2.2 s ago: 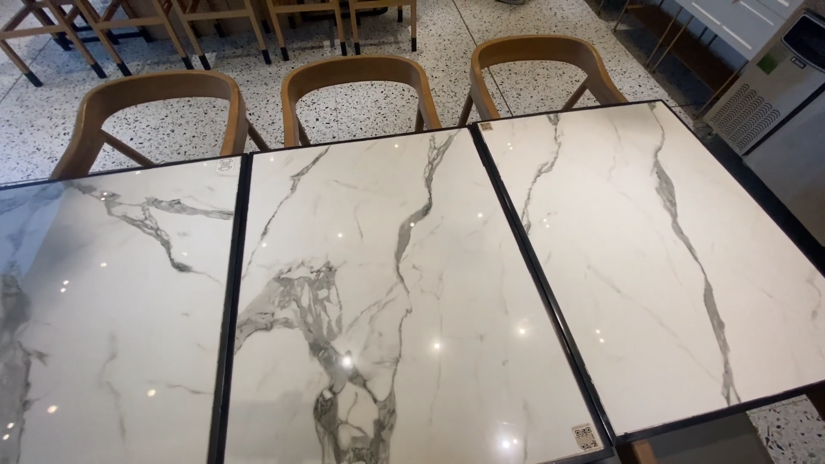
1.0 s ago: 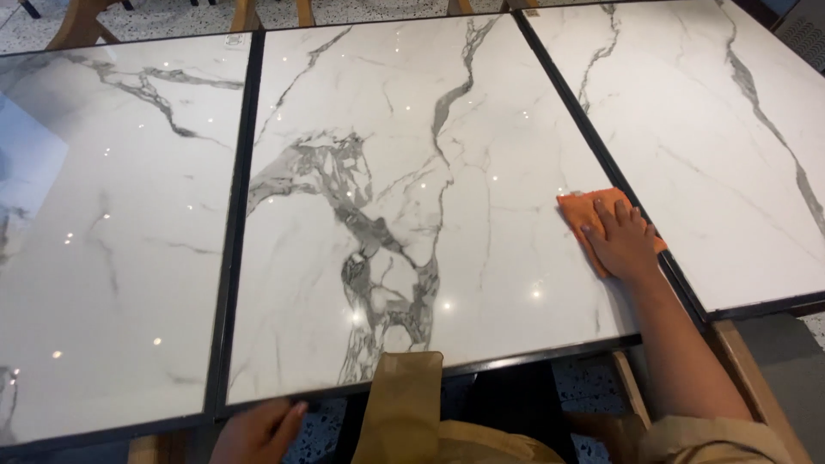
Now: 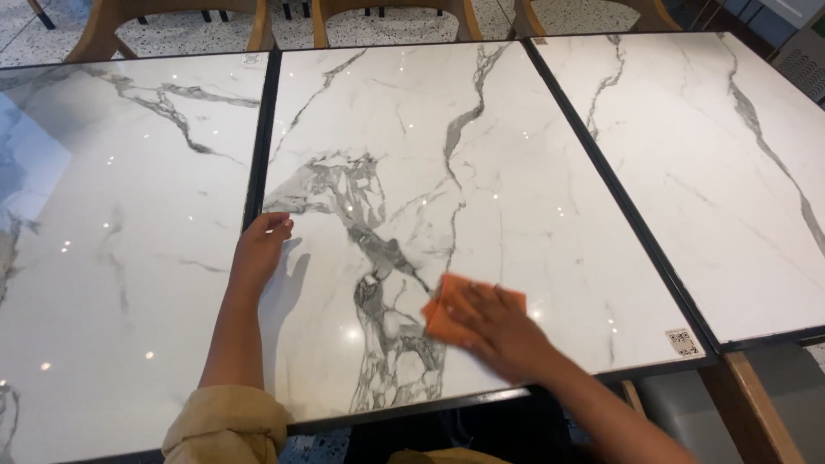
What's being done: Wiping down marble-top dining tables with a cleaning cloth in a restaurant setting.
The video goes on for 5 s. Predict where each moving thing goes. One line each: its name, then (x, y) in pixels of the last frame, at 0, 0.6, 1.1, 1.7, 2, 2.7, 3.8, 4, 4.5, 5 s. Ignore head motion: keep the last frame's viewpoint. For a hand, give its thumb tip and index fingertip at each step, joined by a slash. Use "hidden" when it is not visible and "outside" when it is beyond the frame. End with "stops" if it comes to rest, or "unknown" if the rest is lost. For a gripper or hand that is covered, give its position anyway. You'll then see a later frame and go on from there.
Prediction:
orange cleaning cloth: (469, 311) (540, 244) (610, 268) (470, 325) (603, 250) (506, 303) (599, 236) (588, 198) (466, 295) (511, 194)
left hand: (287, 224)/(290, 222) (272, 228)/(276, 225) (273, 233)/(281, 229) (274, 232)/(282, 230) (276, 233)/(284, 230) (276, 232)/(285, 229) (271, 227)/(279, 227) stops
right hand: (459, 329)/(450, 308) (515, 275)/(529, 225) (600, 270)/(596, 234) (475, 346)/(453, 313) (592, 251)/(587, 224) (508, 326)/(492, 292) (592, 241)/(586, 215) (558, 203)/(574, 182) (470, 317)/(448, 293) (489, 212)/(499, 177)

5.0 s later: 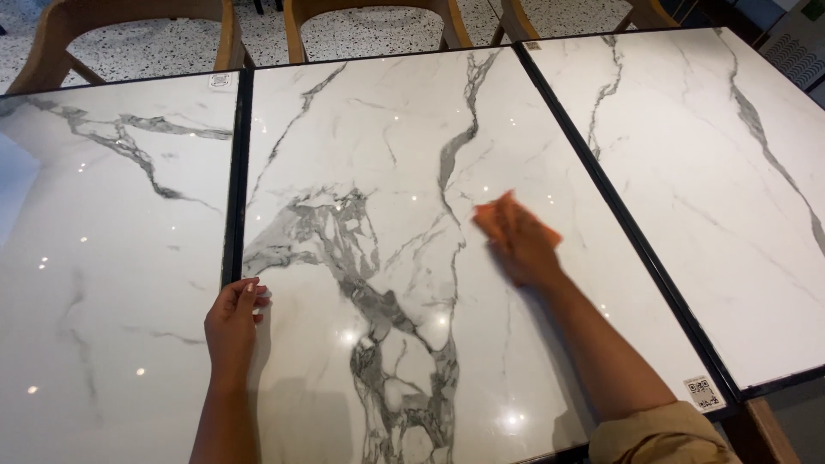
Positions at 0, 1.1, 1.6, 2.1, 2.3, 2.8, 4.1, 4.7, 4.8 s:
orange cleaning cloth: (513, 224) (406, 350) (504, 192) (518, 245) (576, 199) (430, 330) (516, 185) (562, 207) (590, 200)
right hand: (490, 244)/(499, 205) (413, 367)/(382, 336) (483, 185)/(475, 179) (511, 252)/(498, 225) (546, 195)/(560, 171) (434, 352)/(409, 331) (501, 191)/(512, 161) (555, 215)/(538, 196) (568, 198)/(571, 182)

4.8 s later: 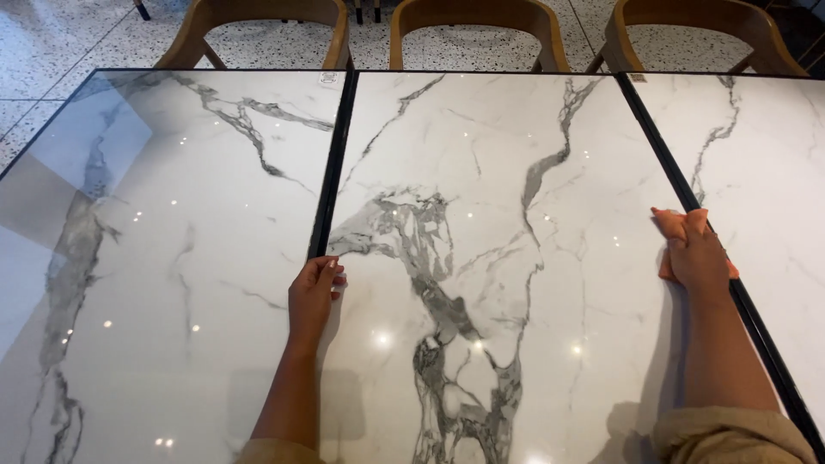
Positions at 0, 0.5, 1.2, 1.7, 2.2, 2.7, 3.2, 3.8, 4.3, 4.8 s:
orange cleaning cloth: (690, 244) (576, 307) (481, 268) (672, 229) (588, 256) (457, 226) (645, 238) (465, 305) (456, 242) (572, 234)
left hand: (331, 264)/(339, 261) (329, 267)/(337, 263) (333, 268)/(339, 263) (333, 267)/(340, 263) (327, 266)/(337, 264) (322, 264)/(333, 262) (320, 263)/(334, 262) (316, 265)/(322, 261) (300, 267)/(322, 261) (268, 261)/(300, 262)
right hand: (663, 238)/(669, 222) (566, 316)/(554, 283) (478, 290)/(464, 254) (638, 216)/(663, 192) (592, 245)/(570, 231) (463, 243)/(457, 213) (604, 238)/(608, 219) (467, 307)/(448, 278) (444, 255)/(445, 220) (539, 229)/(545, 217)

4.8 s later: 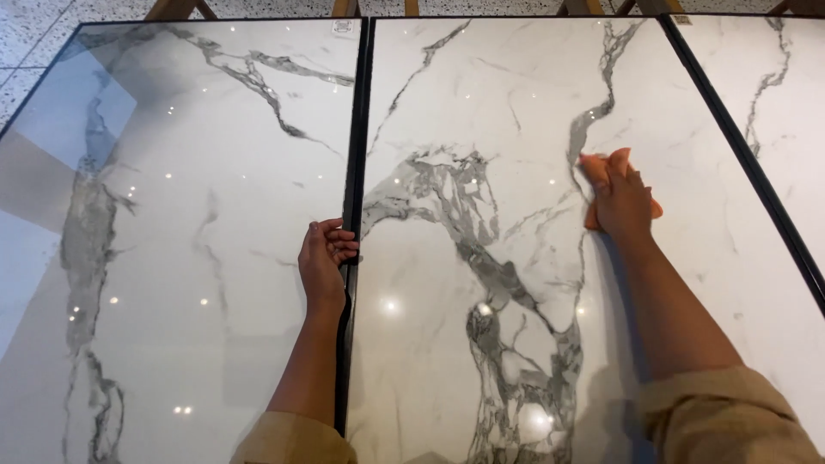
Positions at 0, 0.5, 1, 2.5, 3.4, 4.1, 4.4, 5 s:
orange cleaning cloth: (617, 189) (436, 274) (481, 170) (422, 268) (377, 399) (456, 305) (599, 342) (508, 411)
left hand: (310, 225)/(341, 225) (279, 230)/(315, 225) (283, 228)/(315, 222) (275, 231)/(325, 222) (270, 233)/(322, 226) (275, 232)/(328, 228) (277, 236)/(329, 231) (315, 237)/(351, 232)
right hand: (582, 185)/(587, 173) (435, 289)/(410, 268) (465, 177)/(472, 146) (408, 283)/(403, 252) (375, 425)/(351, 398) (449, 327)/(435, 297) (571, 344)/(551, 307) (516, 434)/(485, 405)

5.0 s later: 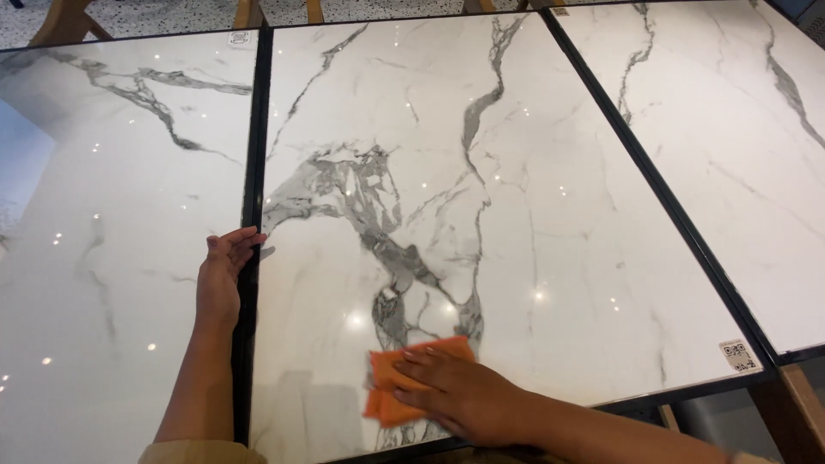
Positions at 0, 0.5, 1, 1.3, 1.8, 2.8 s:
orange cleaning cloth: (418, 379) (539, 198) (569, 274) (556, 213) (698, 274) (553, 168)
left hand: (209, 237)/(255, 230) (203, 238)/(254, 231) (196, 236)/(251, 230) (193, 236)/(250, 231) (201, 237)/(256, 232) (201, 237)/(258, 235)
right hand: (429, 400)/(393, 377) (517, 204)/(518, 173) (565, 253)/(532, 246) (534, 212)/(523, 204) (693, 272)/(672, 244) (534, 166)/(534, 149)

